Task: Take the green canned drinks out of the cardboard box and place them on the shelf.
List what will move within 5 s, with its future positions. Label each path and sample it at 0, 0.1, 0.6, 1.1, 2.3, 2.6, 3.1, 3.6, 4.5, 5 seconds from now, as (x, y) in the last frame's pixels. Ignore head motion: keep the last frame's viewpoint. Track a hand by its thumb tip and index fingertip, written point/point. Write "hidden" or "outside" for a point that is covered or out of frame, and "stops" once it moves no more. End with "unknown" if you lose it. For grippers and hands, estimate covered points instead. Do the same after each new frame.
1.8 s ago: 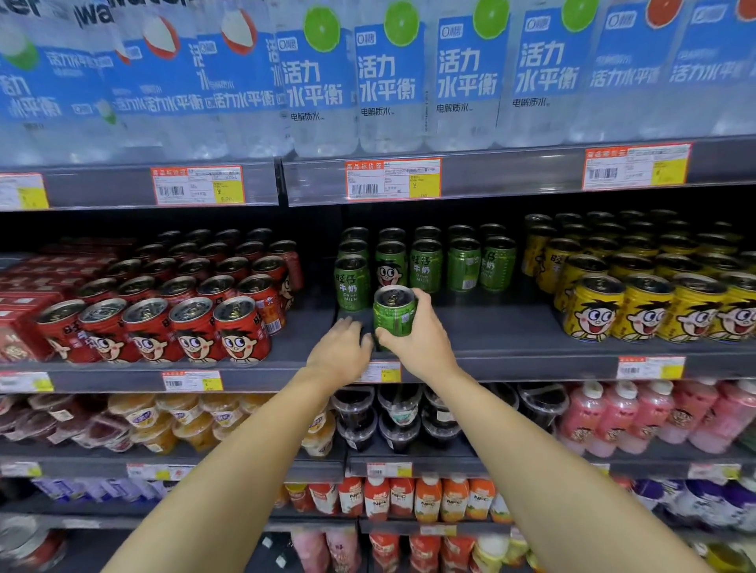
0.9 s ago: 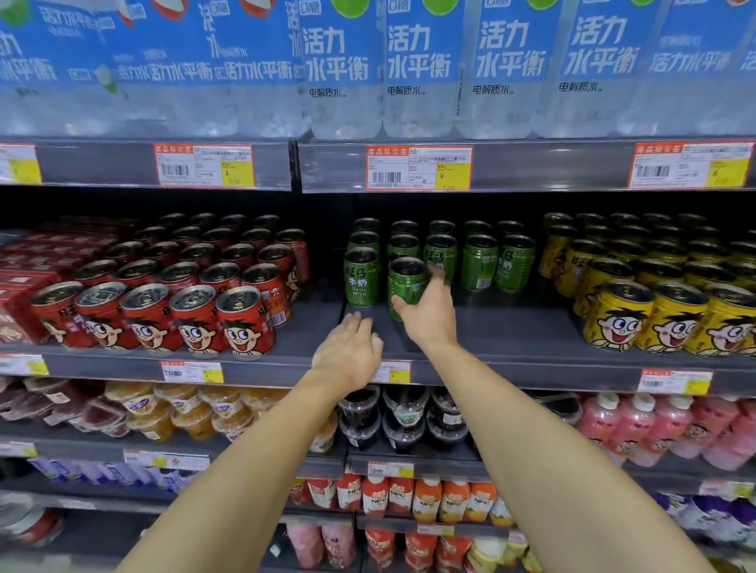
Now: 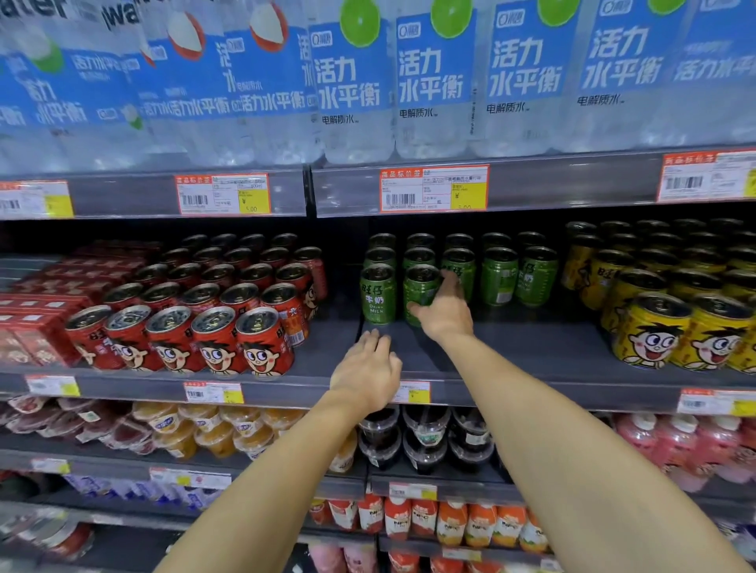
left hand: (388, 349)/(380, 334) (382, 347)/(376, 334) (387, 351)/(378, 337) (410, 363)/(390, 353) outside outside outside outside outside outside
right hand: (410, 302)/(441, 273) (404, 305)/(444, 274) (407, 356)/(436, 339) (428, 382)/(447, 350) outside unknown

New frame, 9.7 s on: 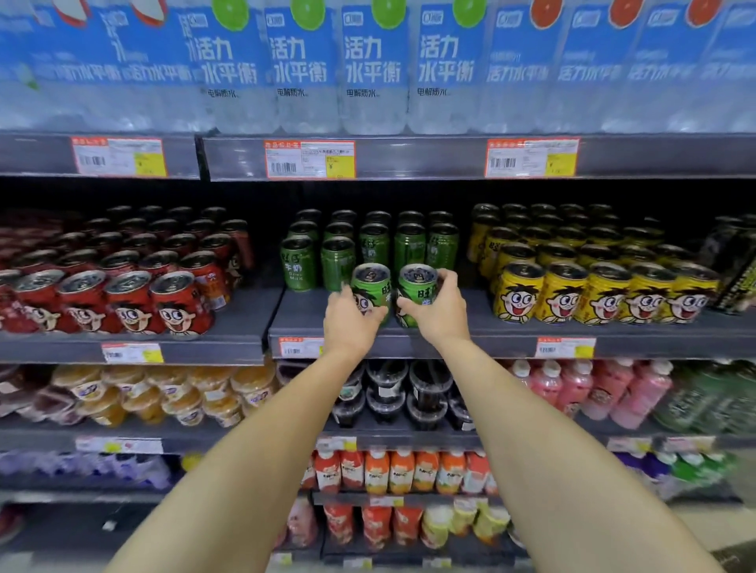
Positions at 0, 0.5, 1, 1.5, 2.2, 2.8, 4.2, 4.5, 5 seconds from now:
green drink can: (371, 293) (373, 283) (375, 263) stops
green drink can: (417, 294) (417, 294) (418, 293) (418, 293) (418, 294) (416, 290) (411, 264) stops
left hand: (386, 306)/(359, 293) (383, 298)/(354, 282) (378, 280)/(362, 273) (381, 278)/(358, 265) (372, 311)/(356, 302) (366, 319)/(356, 325) (364, 316)/(356, 325) (367, 315)/(356, 323) (374, 324)/(359, 315)
right hand: (400, 298)/(433, 274) (400, 300)/(432, 275) (399, 299)/(431, 275) (399, 299)/(433, 275) (400, 299)/(434, 275) (407, 301)/(435, 275) (395, 287)/(416, 290) (394, 310)/(419, 303) (397, 322)/(420, 309)

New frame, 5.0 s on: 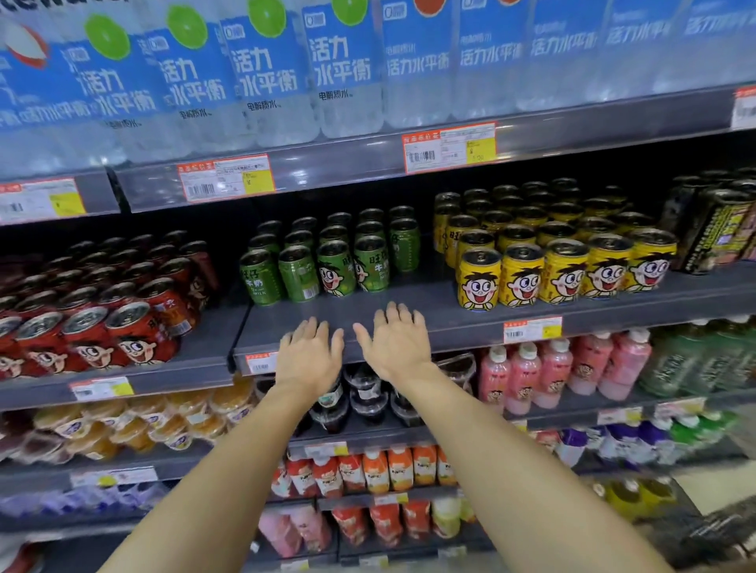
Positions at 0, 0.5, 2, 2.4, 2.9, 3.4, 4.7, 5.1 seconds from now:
left hand: (337, 330)/(325, 322) (350, 402)/(340, 358) outside outside outside outside outside outside
right hand: (359, 325)/(385, 309) (379, 420)/(397, 383) outside outside outside outside outside outside

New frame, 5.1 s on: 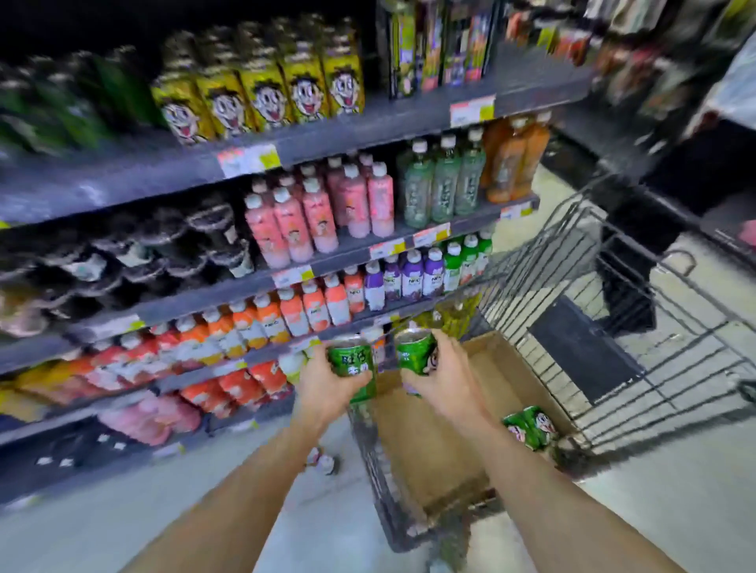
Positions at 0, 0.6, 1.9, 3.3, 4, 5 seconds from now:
green drink can: (352, 367) (90, 296) outside (1, 142) (47, 141) (53, 144)
green drink can: (416, 358) (156, 288) outside (23, 124) (66, 122) (76, 118)
left hand: (372, 374)/(340, 351) (100, 307)/(44, 253) outside (8, 143)/outside (54, 142)/(7, 115) (66, 157)/(13, 125)
right hand: (400, 373)/(424, 335) (125, 309)/(179, 228) outside (14, 137)/(57, 93) (57, 134)/(103, 95) (81, 142)/(110, 101)

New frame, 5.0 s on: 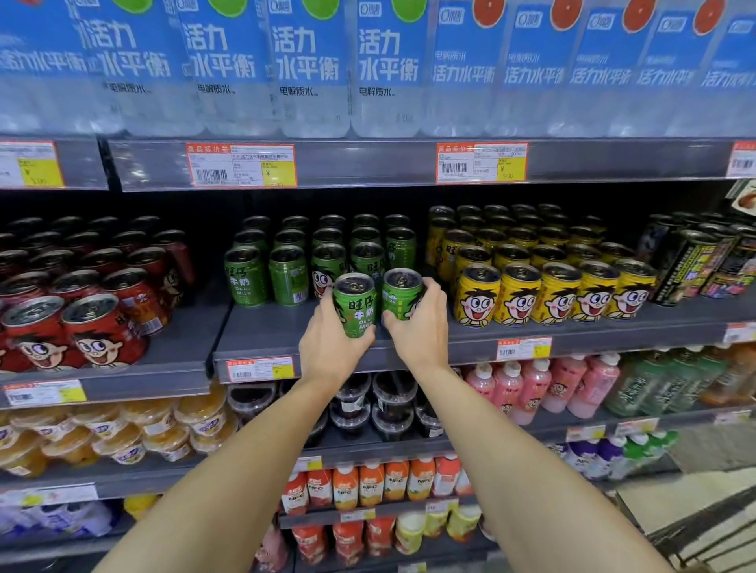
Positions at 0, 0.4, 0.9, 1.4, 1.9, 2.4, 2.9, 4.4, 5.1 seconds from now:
green drink can: (354, 305) (355, 305) (355, 305) (356, 305) (355, 305) (314, 309) (242, 309) (242, 295) (242, 295)
green drink can: (402, 298) (404, 277) (403, 266) stops
left hand: (372, 324)/(333, 288) (371, 324)/(333, 288) (371, 324)/(335, 290) (371, 325)/(336, 292) (373, 327)/(335, 288) (331, 332)/(297, 314) (265, 329)/(222, 306) (276, 334)/(252, 338) (292, 386)/(280, 340)
right hand: (387, 312)/(421, 280) (392, 291)/(422, 265) (386, 282)/(420, 257) (390, 288)/(426, 269) (380, 325)/(394, 315) (374, 329)/(394, 320) (374, 329)/(394, 318) (373, 328)/(393, 316) (364, 367)/(387, 336)

